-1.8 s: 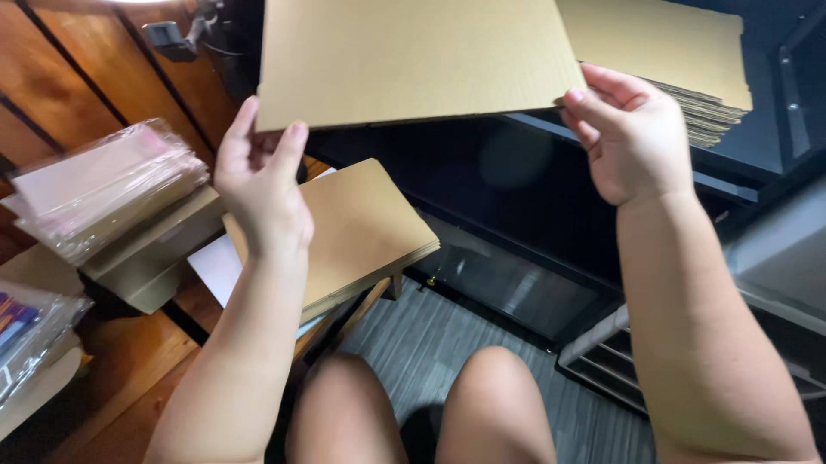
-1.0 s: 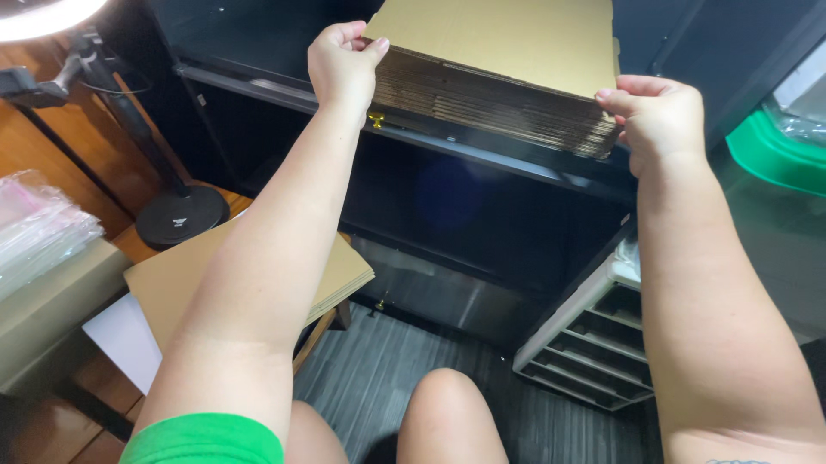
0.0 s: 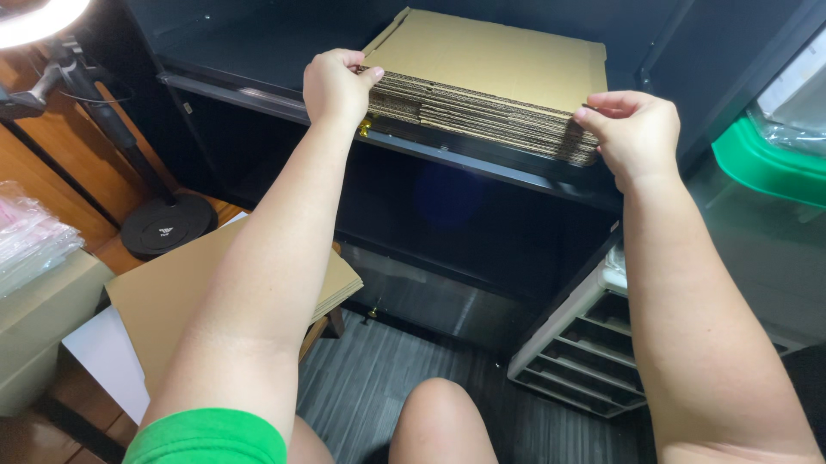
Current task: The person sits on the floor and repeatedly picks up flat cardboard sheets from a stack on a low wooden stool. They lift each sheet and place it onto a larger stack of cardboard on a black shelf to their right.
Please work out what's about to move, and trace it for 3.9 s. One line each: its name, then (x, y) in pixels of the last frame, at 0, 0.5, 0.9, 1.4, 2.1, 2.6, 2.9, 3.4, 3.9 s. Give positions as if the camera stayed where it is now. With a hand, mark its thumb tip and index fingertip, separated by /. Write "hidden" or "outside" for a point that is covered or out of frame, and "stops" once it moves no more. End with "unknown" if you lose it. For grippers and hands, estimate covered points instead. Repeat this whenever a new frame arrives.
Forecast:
flat brown cardboard sheet: (230, 294) (230, 294) (230, 294) (230, 294) (230, 294) (216, 301) (212, 303) (221, 289) (221, 288)
left hand: (386, 70)/(366, 56) (376, 72)/(379, 64) (375, 75)/(378, 68) (326, 167)/(323, 154) (101, 404)/(87, 401) (175, 385)/(149, 377) (173, 377)/(147, 371) (184, 353)/(150, 346) (187, 354)/(148, 344)
right hand: (575, 116)/(589, 110) (579, 129)/(588, 120) (580, 130)/(588, 124) (553, 161)/(564, 151) (387, 270)/(387, 258) (343, 288)/(354, 268) stops

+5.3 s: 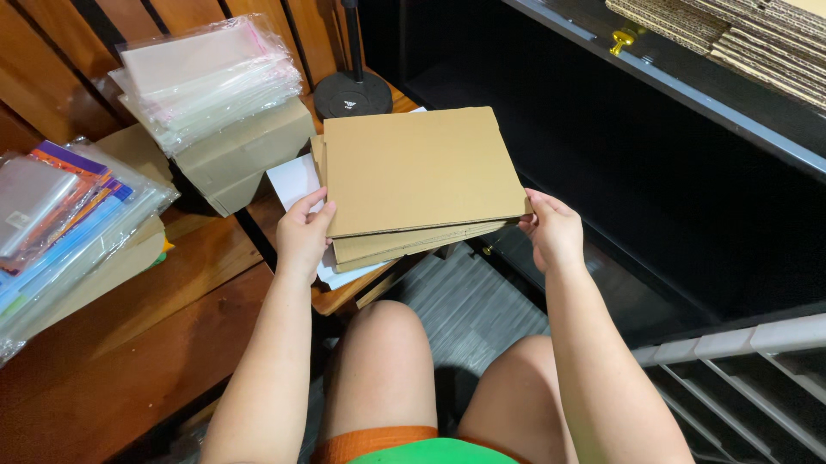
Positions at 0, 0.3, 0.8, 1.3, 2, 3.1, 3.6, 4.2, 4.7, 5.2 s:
flat brown cardboard sheet: (422, 169) (422, 170) (419, 170) (421, 137) (442, 119) outside outside outside outside outside
left hand: (334, 205)/(327, 192) (321, 207)/(325, 196) (329, 208)/(324, 197) (294, 144)/(313, 140) (278, 93)/(306, 100) outside outside outside outside outside
right hand: (533, 201)/(528, 196) (544, 196)/(527, 196) (518, 203)/(524, 194) (563, 141)/(553, 143) (633, 92)/(589, 113) outside outside outside outside outside

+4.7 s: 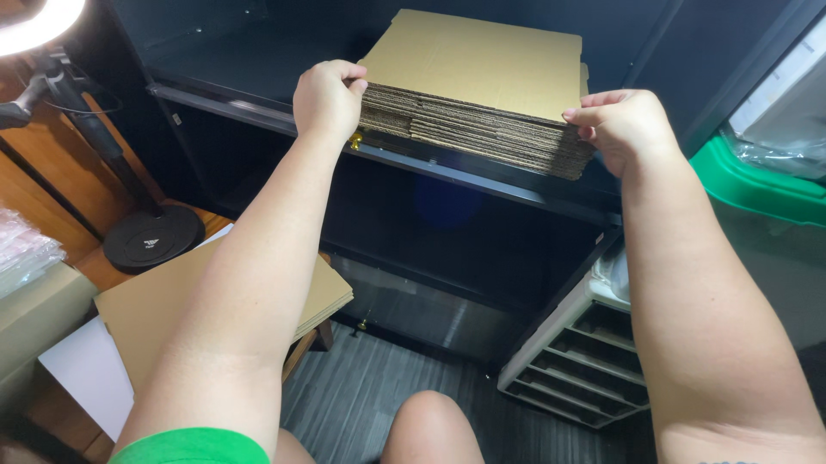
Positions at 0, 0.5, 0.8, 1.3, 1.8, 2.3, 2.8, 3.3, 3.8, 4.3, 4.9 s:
flat brown cardboard sheet: (475, 62) (476, 75) (476, 75) (475, 76) (470, 82) stops
left hand: (365, 84)/(370, 73) (367, 87)/(371, 76) (367, 84)/(371, 75) (368, 85)/(375, 75) (335, 146)/(315, 122) (195, 354)/(169, 341) (182, 395)/(154, 382) (149, 390)/(134, 379) (142, 380)/(102, 368) (152, 372)/(131, 356) (157, 373)/(137, 356)
right hand: (562, 121)/(577, 110) (571, 131)/(580, 117) (563, 148)/(574, 130) (565, 143)/(575, 134) (524, 160)/(537, 137) (366, 302)/(365, 278) (322, 314)/(326, 292) (315, 317)/(318, 292) (317, 318)/(320, 290) (315, 324)/(324, 293) (317, 326)/(328, 298)

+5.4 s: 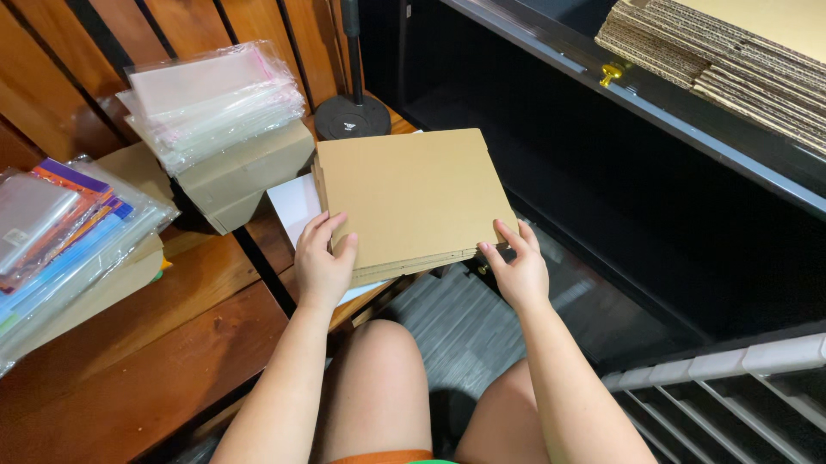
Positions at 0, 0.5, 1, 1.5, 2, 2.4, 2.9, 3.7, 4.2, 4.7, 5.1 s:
flat brown cardboard sheet: (414, 196) (413, 196) (414, 196) (413, 196) (413, 196) (413, 196) (413, 197) (417, 194) (421, 185) (411, 149) (466, 80)
left hand: (357, 239)/(347, 218) (359, 240)/(347, 219) (358, 241)/(347, 220) (358, 242)/(346, 221) (358, 243)/(346, 221) (357, 242)/(347, 221) (359, 241)/(347, 220) (358, 241)/(345, 220) (358, 236)/(347, 215) (347, 246)/(304, 183) (386, 215)/(323, 125)
right hand: (483, 253)/(499, 229) (483, 252)/(499, 228) (484, 253)/(499, 228) (484, 253)/(500, 229) (484, 254)/(499, 231) (485, 254)/(500, 230) (489, 249)/(500, 228) (510, 233)/(527, 214) (515, 230)/(530, 215) (552, 194)/(559, 179) (668, 144)/(672, 114)

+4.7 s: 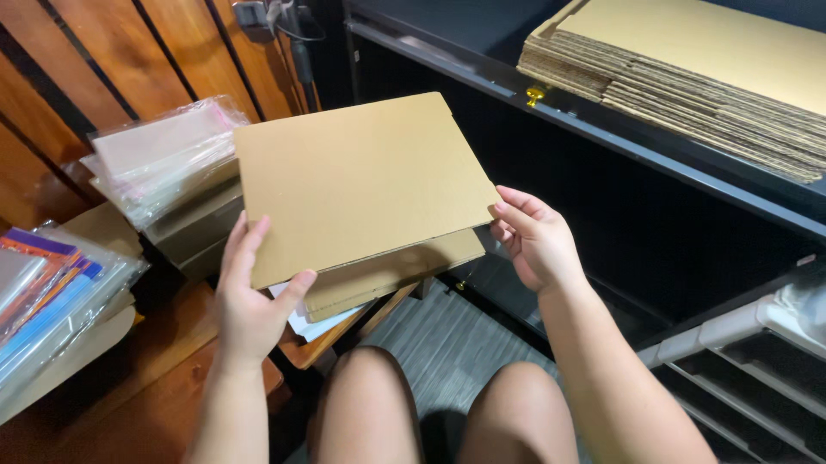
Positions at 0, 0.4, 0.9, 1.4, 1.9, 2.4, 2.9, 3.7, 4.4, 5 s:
flat brown cardboard sheet: (361, 184) (391, 121) (570, 39) (681, 14) (682, 26) (686, 36) (682, 39) (682, 40) (658, 42) (658, 42)
left hand: (309, 280)/(262, 227) (337, 247)/(270, 174) (485, 119)/(438, 63) (579, 48)/(558, 12) (602, 39)/(593, 21) (615, 40)/(606, 23) (595, 37)/(596, 20) (583, 37)/(589, 22) (448, 189)/(445, 173) (303, 294)/(291, 282)
right hand: (494, 210)/(500, 195) (573, 156)/(575, 131) (759, 126)/(766, 101) outside (806, 107)/outside (819, 110)/outside (821, 114)/outside (811, 126)/outside (669, 189)/(673, 180) (486, 249)/(492, 238)

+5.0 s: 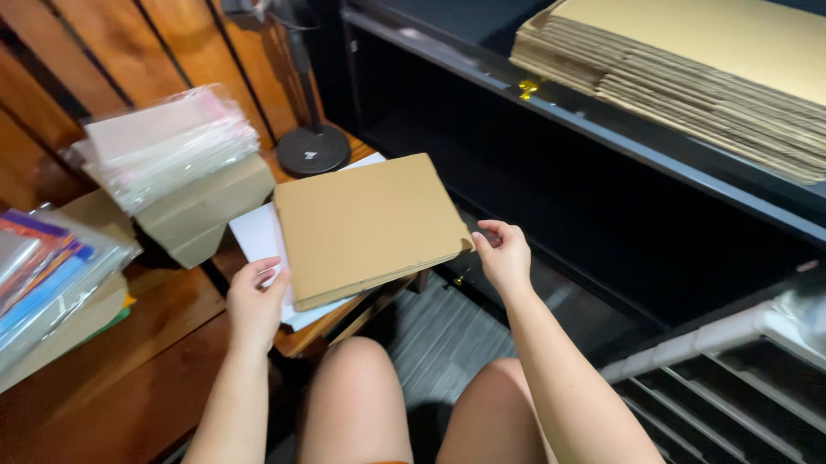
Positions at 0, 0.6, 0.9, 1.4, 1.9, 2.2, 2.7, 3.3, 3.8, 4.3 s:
small stack of cardboard sheets: (369, 227) (367, 225) (370, 213) (362, 206) stops
left hand: (289, 278)/(278, 266) (323, 290)/(296, 270) (325, 265)/(302, 244) (313, 253)/(293, 233) (306, 250)/(293, 237) (323, 253)/(298, 239) (340, 270)/(303, 238) stops
right hand: (475, 238)/(481, 227) (458, 244)/(469, 233) (457, 245)/(473, 234) (444, 236)/(462, 219) (440, 250)/(461, 224) (430, 258)/(444, 233) (440, 265)/(445, 238) stops

